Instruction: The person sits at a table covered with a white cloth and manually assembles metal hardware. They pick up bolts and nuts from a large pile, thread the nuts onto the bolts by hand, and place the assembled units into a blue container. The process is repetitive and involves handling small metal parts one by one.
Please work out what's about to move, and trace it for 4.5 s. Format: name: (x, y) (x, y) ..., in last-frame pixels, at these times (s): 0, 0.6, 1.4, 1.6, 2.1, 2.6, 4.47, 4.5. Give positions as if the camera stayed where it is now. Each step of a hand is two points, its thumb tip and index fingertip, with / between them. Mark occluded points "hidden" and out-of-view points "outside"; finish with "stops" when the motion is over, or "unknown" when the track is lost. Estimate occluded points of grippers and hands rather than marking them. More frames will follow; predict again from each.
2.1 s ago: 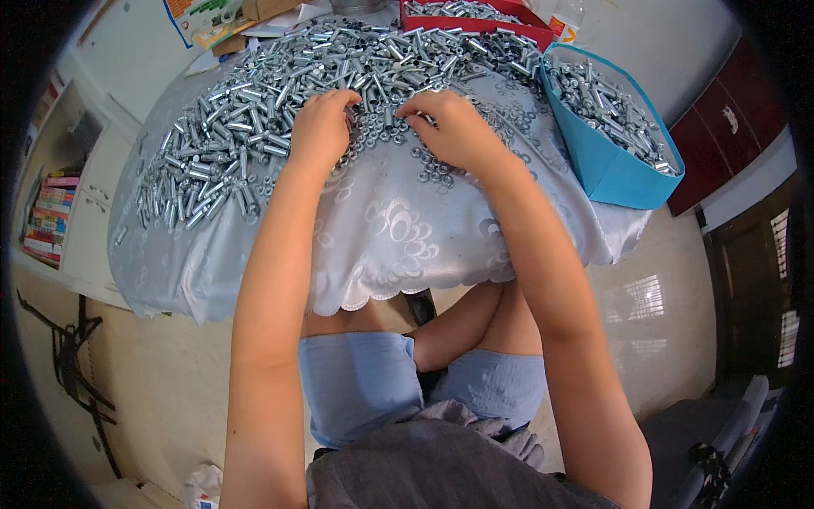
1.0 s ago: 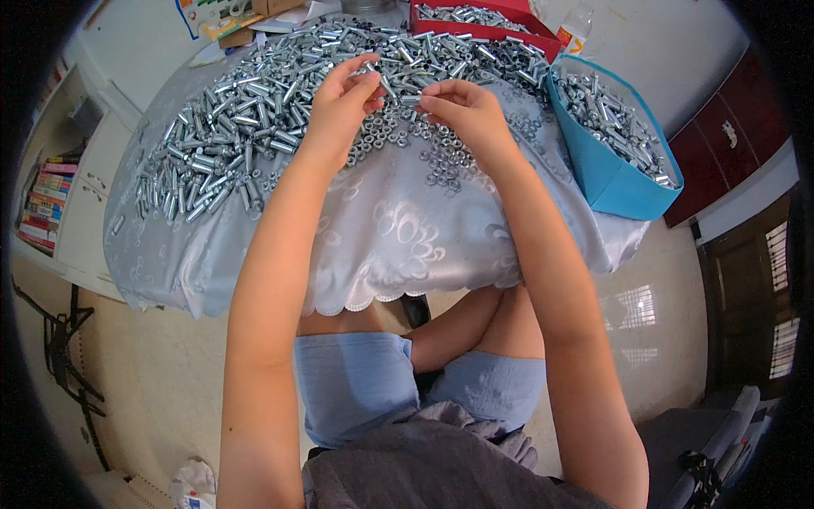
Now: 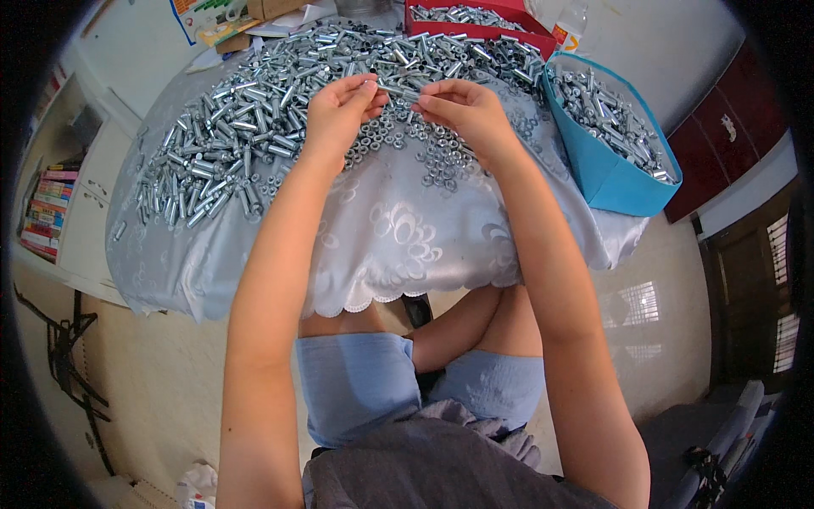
silver threaded bolt: (387, 87) (406, 90) (376, 85) (370, 86) (371, 88) (372, 87) (397, 89) (398, 89)
silver metal sleeve: (411, 94) (416, 88) (376, 85) (369, 86) (371, 88) (372, 87) (394, 89) (395, 90)
small flat washer: hidden hidden hidden hidden hidden (466, 109) (422, 84) (423, 85)
left hand: (374, 82)/(378, 79) (402, 93)/(406, 95) (370, 75)/(359, 108) (362, 73)/(352, 106) (367, 75)/(356, 107) (366, 74)/(358, 106) (385, 76)/(369, 111) (382, 75)/(368, 110)
right hand: (426, 99)/(425, 91) (432, 85)/(426, 76) (460, 77)/(458, 77) (469, 99)/(470, 92) (471, 113)/(476, 111) (467, 112)/(475, 109) (421, 86)/(419, 96) (422, 87)/(421, 98)

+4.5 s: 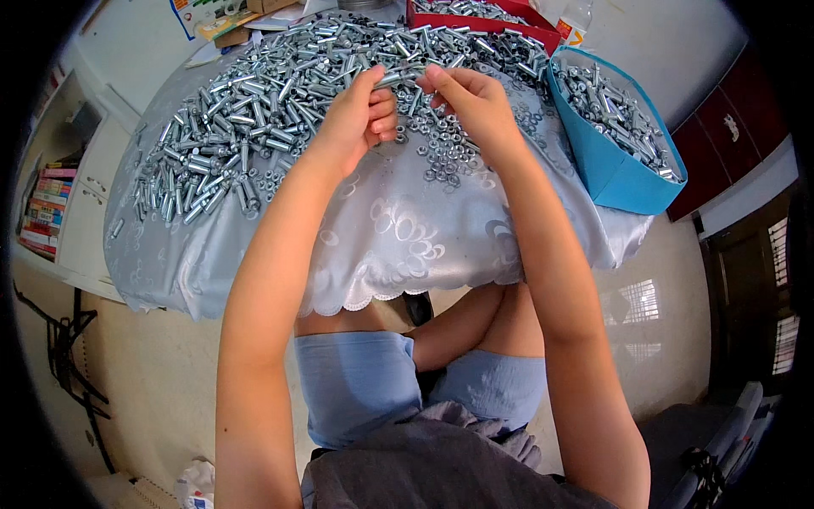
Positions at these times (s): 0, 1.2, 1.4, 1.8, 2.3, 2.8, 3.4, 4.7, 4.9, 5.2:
small hex nut: hidden hidden hidden hidden hidden (418, 145) (418, 80) (418, 86) stops
right hand: (423, 78)/(421, 90) (425, 79)/(420, 81) (427, 81)/(422, 83) (417, 84)/(417, 86) (412, 95)/(418, 93) (424, 152)/(430, 141) (423, 86)/(422, 77) (426, 84)/(424, 91) (424, 85)/(422, 88) (425, 93)/(422, 84)

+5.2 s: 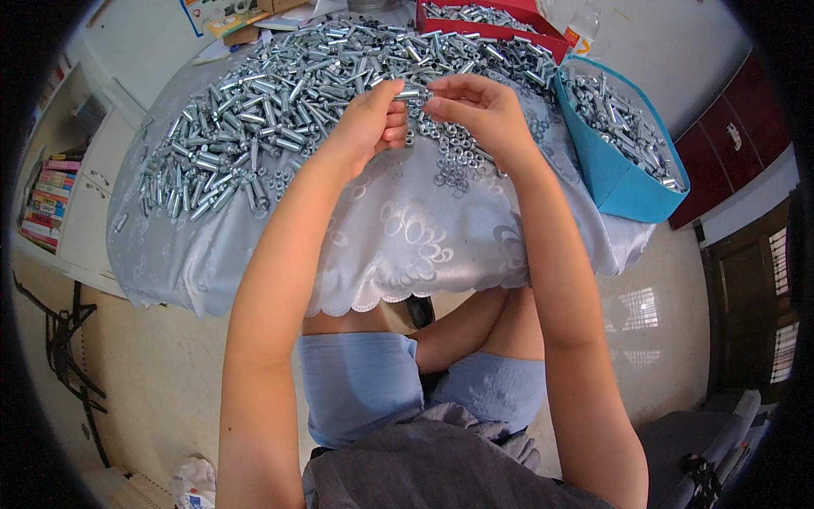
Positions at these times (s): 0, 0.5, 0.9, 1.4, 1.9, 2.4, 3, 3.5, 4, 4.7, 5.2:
right hand: (437, 99)/(433, 90) (430, 99)/(432, 97) (427, 101)/(432, 106) (431, 104)/(436, 108) (428, 105)/(434, 105) (435, 104)/(439, 106) (433, 106)/(435, 100) (436, 95)/(440, 104) (434, 103)/(437, 96) (433, 112)/(437, 112) (432, 111)/(435, 106)

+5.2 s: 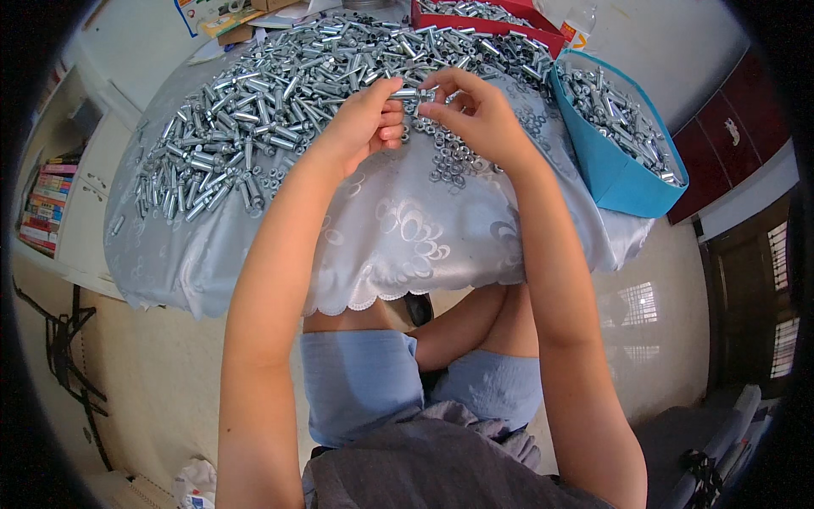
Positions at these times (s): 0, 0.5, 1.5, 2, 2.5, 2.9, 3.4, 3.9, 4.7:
left hand: (403, 80)/(385, 107) (404, 82)/(386, 109) (404, 77)/(391, 110) (321, 64)/(317, 67) (345, 114)/(369, 106) (357, 120)/(366, 113) (357, 119)/(365, 109) (381, 100)/(381, 87) (382, 86)/(375, 82)
right hand: (428, 106)/(432, 101) (424, 106)/(429, 100) (479, 59)/(468, 86) (471, 62)/(466, 87) (473, 62)/(465, 87) (468, 87)/(475, 97) (472, 91)/(492, 78) (516, 75)/(518, 79) (501, 86)/(510, 82)

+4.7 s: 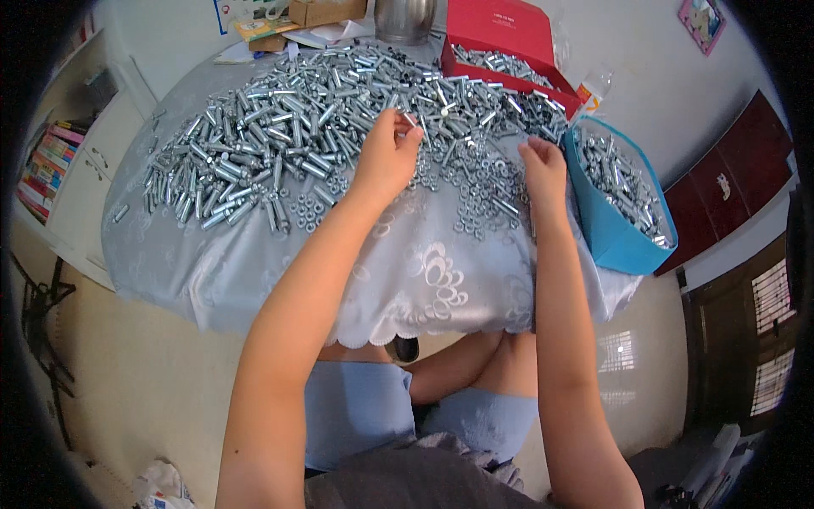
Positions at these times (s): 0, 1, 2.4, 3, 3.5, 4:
silver threaded bolt: (410, 121) (410, 128) (426, 159) (432, 177) (408, 162) (402, 161)
silver metal sleeve: hidden (469, 145) (463, 150) (432, 178) (400, 163) (390, 161)
left hand: (417, 132)/(410, 127) (428, 126)/(411, 123) (416, 145)/(419, 156) (450, 165)/(447, 184) (436, 154)/(424, 175) (425, 144)/(424, 173)
right hand: (521, 146)/(528, 143) (469, 149)/(468, 136) (469, 157)/(468, 146) (443, 189)/(437, 170) (470, 162)/(467, 151) (487, 162)/(484, 152)

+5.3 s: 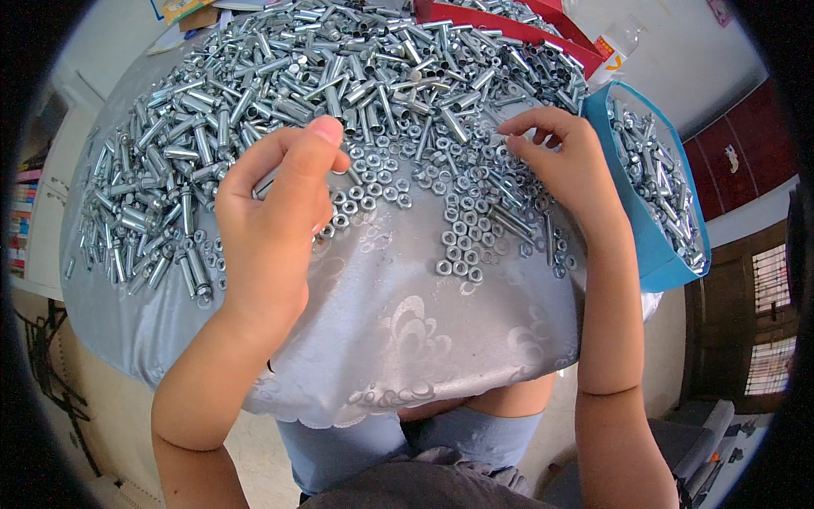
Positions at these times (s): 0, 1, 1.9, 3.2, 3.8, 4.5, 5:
silver threaded bolt: (293, 176) (372, 200) (371, 202) hidden hidden hidden (368, 207)
silver metal sleeve: (270, 187) (352, 207) (352, 206) hidden hidden hidden (350, 211)
small flat washer: (500, 137) (448, 174) (424, 191) hidden hidden hidden hidden
left hand: (327, 131)/(333, 175) (408, 188)/(404, 216) (411, 172)/(418, 210) (409, 190)/(415, 221) (427, 206)/(425, 228) (410, 187)/(414, 214) (419, 181)/(421, 222)
right hand: (518, 144)/(509, 130) (458, 181)/(456, 169) (433, 193)/(435, 189) (456, 207)/(453, 196) (453, 205)/(438, 193) (438, 205)/(438, 194) (441, 210)/(444, 191)

